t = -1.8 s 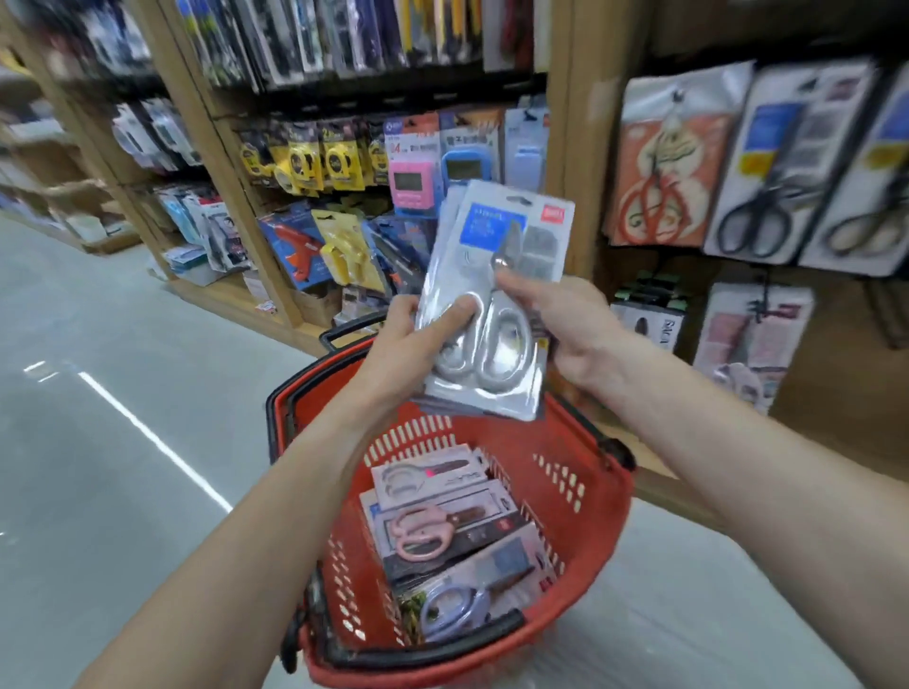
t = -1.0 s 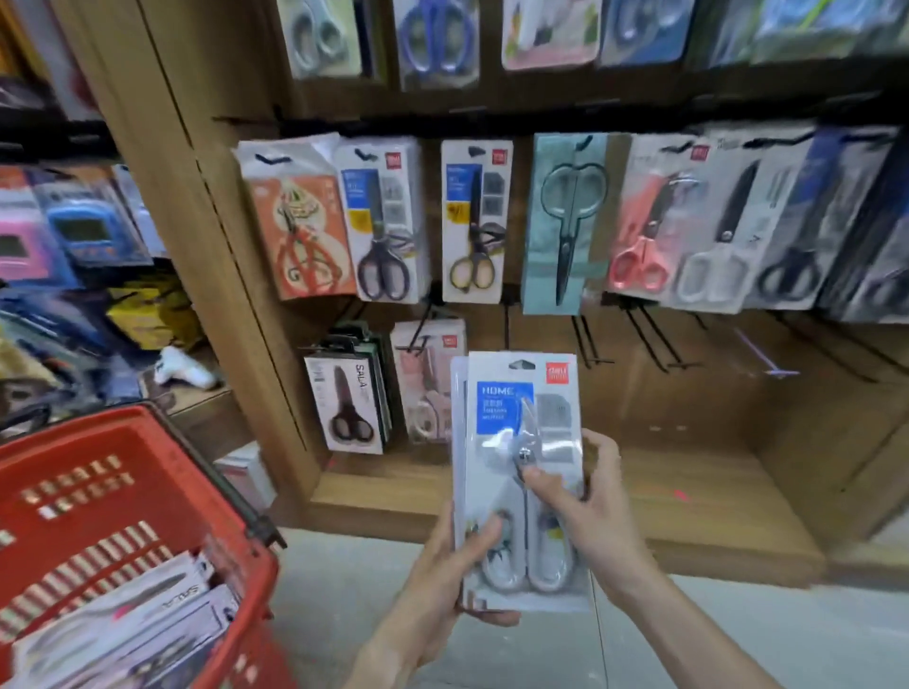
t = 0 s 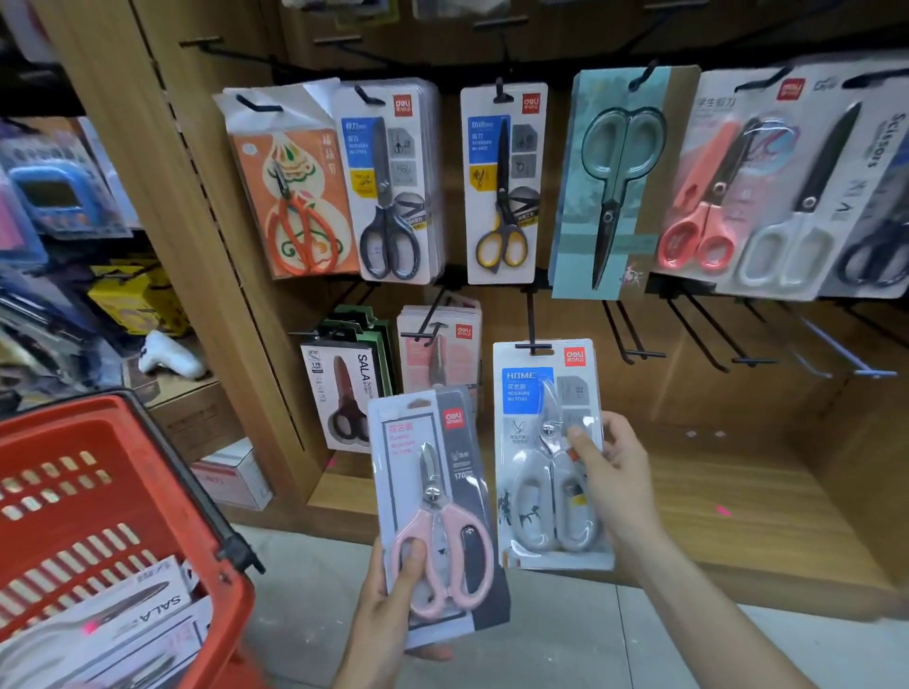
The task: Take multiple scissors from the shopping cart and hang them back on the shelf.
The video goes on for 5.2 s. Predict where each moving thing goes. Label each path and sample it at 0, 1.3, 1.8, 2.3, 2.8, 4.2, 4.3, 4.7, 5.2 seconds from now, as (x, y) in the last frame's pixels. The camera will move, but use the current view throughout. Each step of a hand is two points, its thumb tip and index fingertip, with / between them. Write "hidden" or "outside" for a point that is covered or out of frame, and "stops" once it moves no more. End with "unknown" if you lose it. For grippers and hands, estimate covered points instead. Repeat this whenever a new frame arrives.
white-handled scissors pack: (551, 455) (534, 347) hidden hidden hidden hidden hidden hidden hidden
pink scissors in grey and white pack: (438, 514) (489, 469) (527, 430) (516, 351) (516, 351) hidden hidden hidden hidden
pink scissors in grey and white pack: hidden (438, 481) (432, 500) (484, 490) (529, 453) (528, 375) stops
left hand: (423, 538)/(417, 520) (432, 504)/(432, 487) (410, 520)/(408, 504) (453, 517)/(461, 510) (500, 474)/(505, 471) outside/(11, 536) outside outside/(45, 672) outside
right hand: (571, 427)/(572, 421) (546, 447)/(553, 445) (565, 404)/(577, 402) (571, 392)/(595, 388) (543, 434)/(549, 423) (10, 617)/(41, 557) outside/(22, 598) outside/(93, 676) outside

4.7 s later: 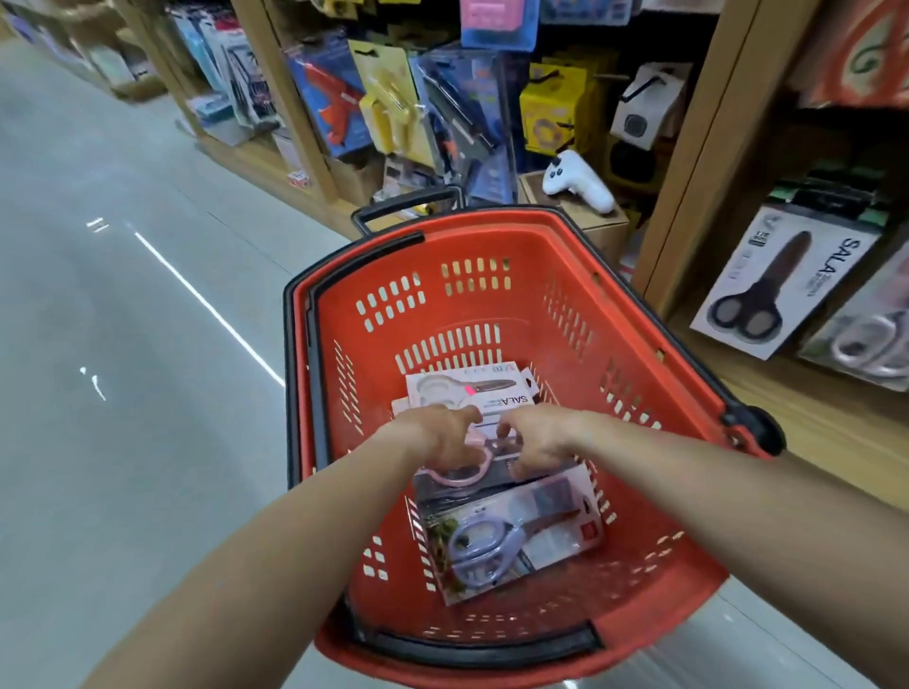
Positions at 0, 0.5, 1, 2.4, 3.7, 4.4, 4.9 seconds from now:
light blue scissors pack: (511, 533) (514, 536) (524, 529) outside outside outside hidden
light blue scissors pack: hidden hidden hidden (847, 455) (778, 470) (865, 425) (895, 349)
left hand: (485, 453)/(475, 415) (469, 542)/(476, 496) (482, 562)/(479, 511) outside (821, 443)/(827, 428) outside outside/(900, 315)
right hand: (517, 473)/(507, 434) (561, 530)/(546, 506) (553, 495)/(526, 492) outside outside outside outside

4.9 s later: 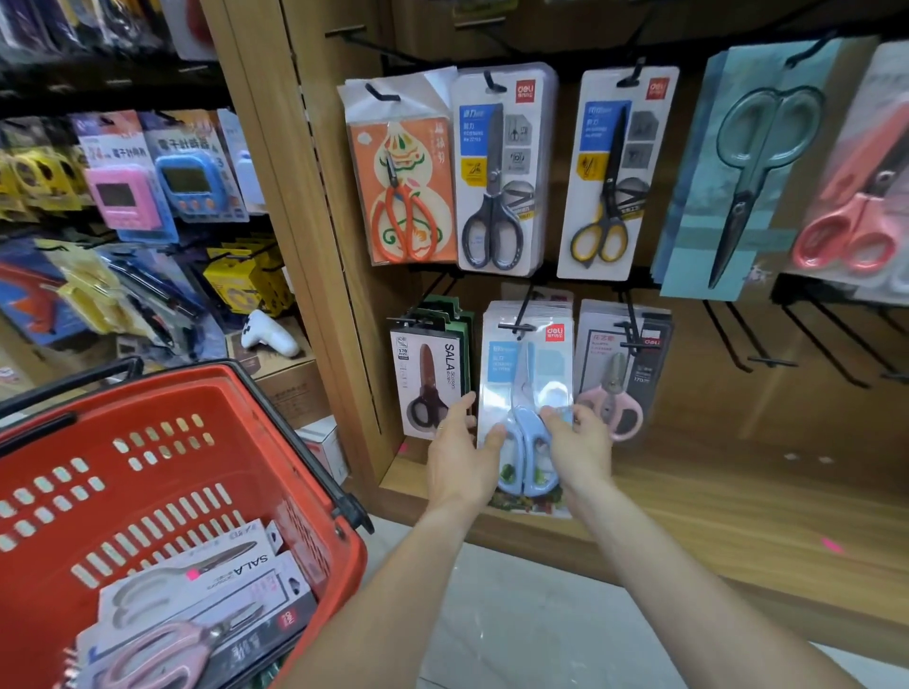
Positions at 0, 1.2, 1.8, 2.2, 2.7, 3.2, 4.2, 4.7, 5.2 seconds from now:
light blue scissors pack: (525, 412) (523, 367) stops
pink scissors in grey and white pack: (199, 635) (199, 635) (200, 632) (148, 591) (276, 341) (598, 419) (612, 517) (582, 510) (603, 523)
pink scissors in grey and white pack: hidden hidden hidden hidden hidden hidden (488, 473) (467, 484) (483, 507)
left hand: (500, 421)/(477, 391) (170, 625)/(168, 560) (173, 632)/(185, 619) (129, 565)/(111, 576) (249, 315)/(247, 318) (593, 412)/(549, 386) (453, 461)/(462, 424) (429, 476)/(448, 463) (452, 512)/(466, 490)
right hand: (547, 408)/(543, 414) (211, 599)/(204, 598) (218, 631)/(204, 645) (162, 594)/(178, 576) (317, 294)/(316, 294) (619, 377)/(649, 365) (626, 471)/(622, 475) (595, 472)/(593, 472) (618, 489)/(615, 484)

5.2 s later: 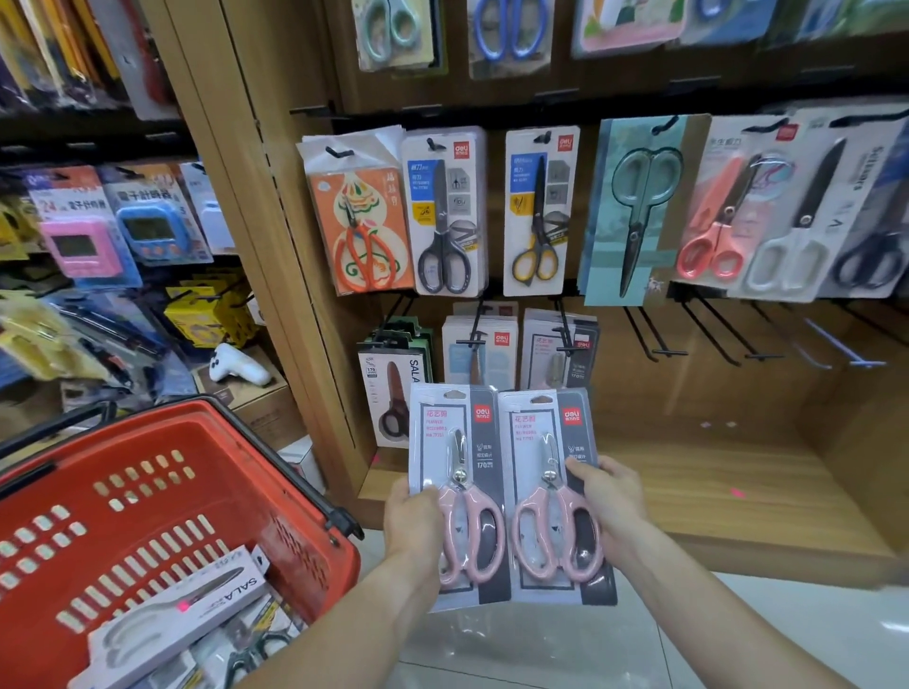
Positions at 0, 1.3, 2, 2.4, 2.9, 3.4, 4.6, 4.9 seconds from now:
pink scissors in grey and white pack: (554, 494) (575, 417) (574, 338) (574, 338) hidden hidden hidden hidden
pink scissors in grey and white pack: (459, 493) (498, 469) (549, 475) (561, 442) (564, 392) (560, 385) stops
white SALA scissors box: (179, 611) (179, 611) (179, 611) (179, 611) (179, 611) hidden (164, 586) (124, 496)
left hand: (433, 504)/(442, 483) (477, 476)/(483, 464) (528, 472)/(536, 462) (545, 454)/(531, 426) (533, 420)/(523, 394) (254, 479)/(259, 444) (104, 617)/(124, 579) (86, 495)/(51, 498)
right hand: (566, 467)/(563, 464) (588, 399)/(584, 401) (576, 440)/(570, 433) (587, 408)/(580, 406) (582, 378)/(586, 383) (283, 447)/(286, 429) (165, 599)/(172, 589) (131, 476)/(131, 476)

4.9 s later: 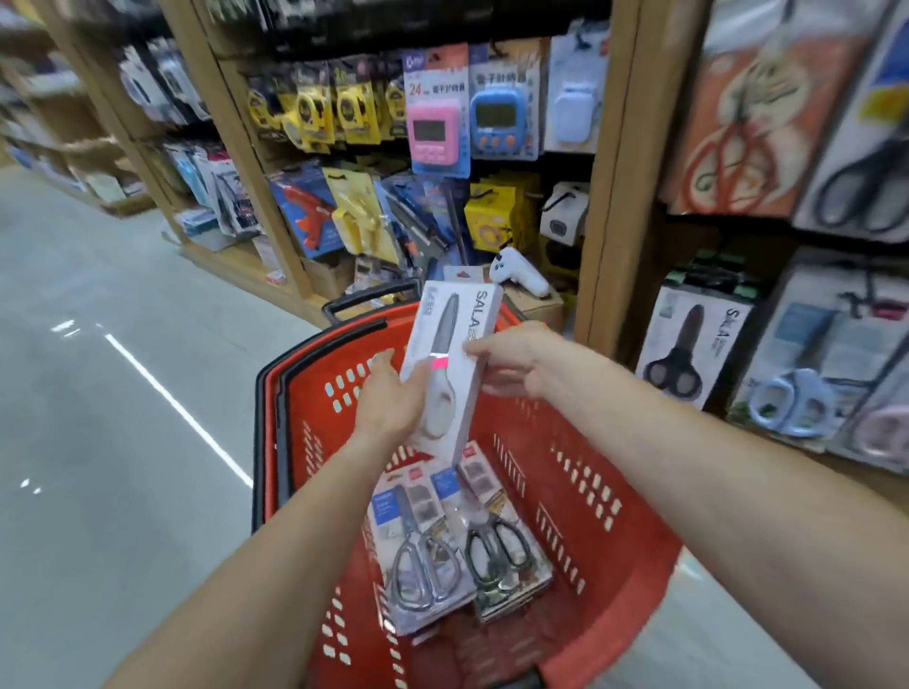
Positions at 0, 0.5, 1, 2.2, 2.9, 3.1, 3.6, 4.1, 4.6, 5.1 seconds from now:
white SALA scissors box: (446, 365) (730, 327) (711, 412) (690, 374) (684, 352) stops
dark green scissors pack: (487, 528) (487, 528) (487, 528) (487, 528) (487, 528) (487, 528) (487, 528) (487, 528) (471, 517) (470, 516)
left hand: (431, 356)/(398, 349) (702, 329)/(689, 325) (688, 390)/(667, 374) (692, 344)/(680, 314) (469, 418)/(462, 399) (447, 453)/(433, 424) (454, 521)/(457, 483) (457, 544)/(452, 501) stops
right hand: (465, 351)/(466, 351) (800, 322)/(805, 288) (763, 402)/(768, 387) (746, 353)/(754, 351) (499, 444)/(502, 416) (459, 471)/(469, 451) (485, 522)/(506, 514) (451, 531)/(507, 519) (469, 533)/(522, 507) (463, 537)/(517, 508)

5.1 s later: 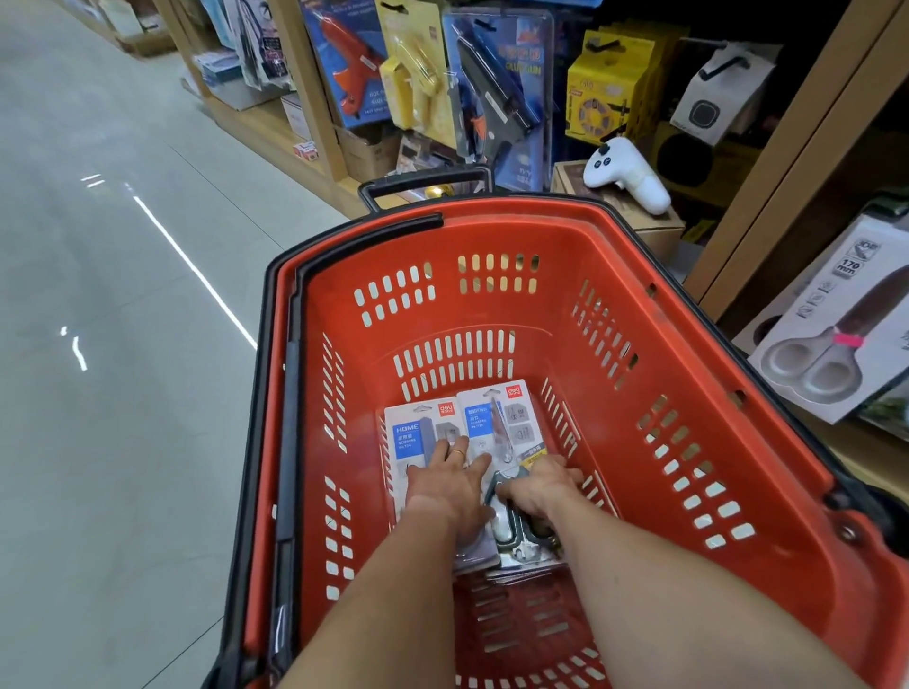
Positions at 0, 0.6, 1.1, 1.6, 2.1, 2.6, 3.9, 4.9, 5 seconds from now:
dark green scissors pack: (511, 473) (510, 471) (513, 465) (611, 370) hidden hidden outside outside outside
left hand: (492, 505)/(487, 445) (489, 509)/(477, 446) (486, 505)/(475, 439) (530, 251)/(502, 306) unknown
right hand: (496, 489)/(559, 466) (491, 474)/(562, 466) (492, 464)/(534, 445) (544, 365)/(623, 349) unknown

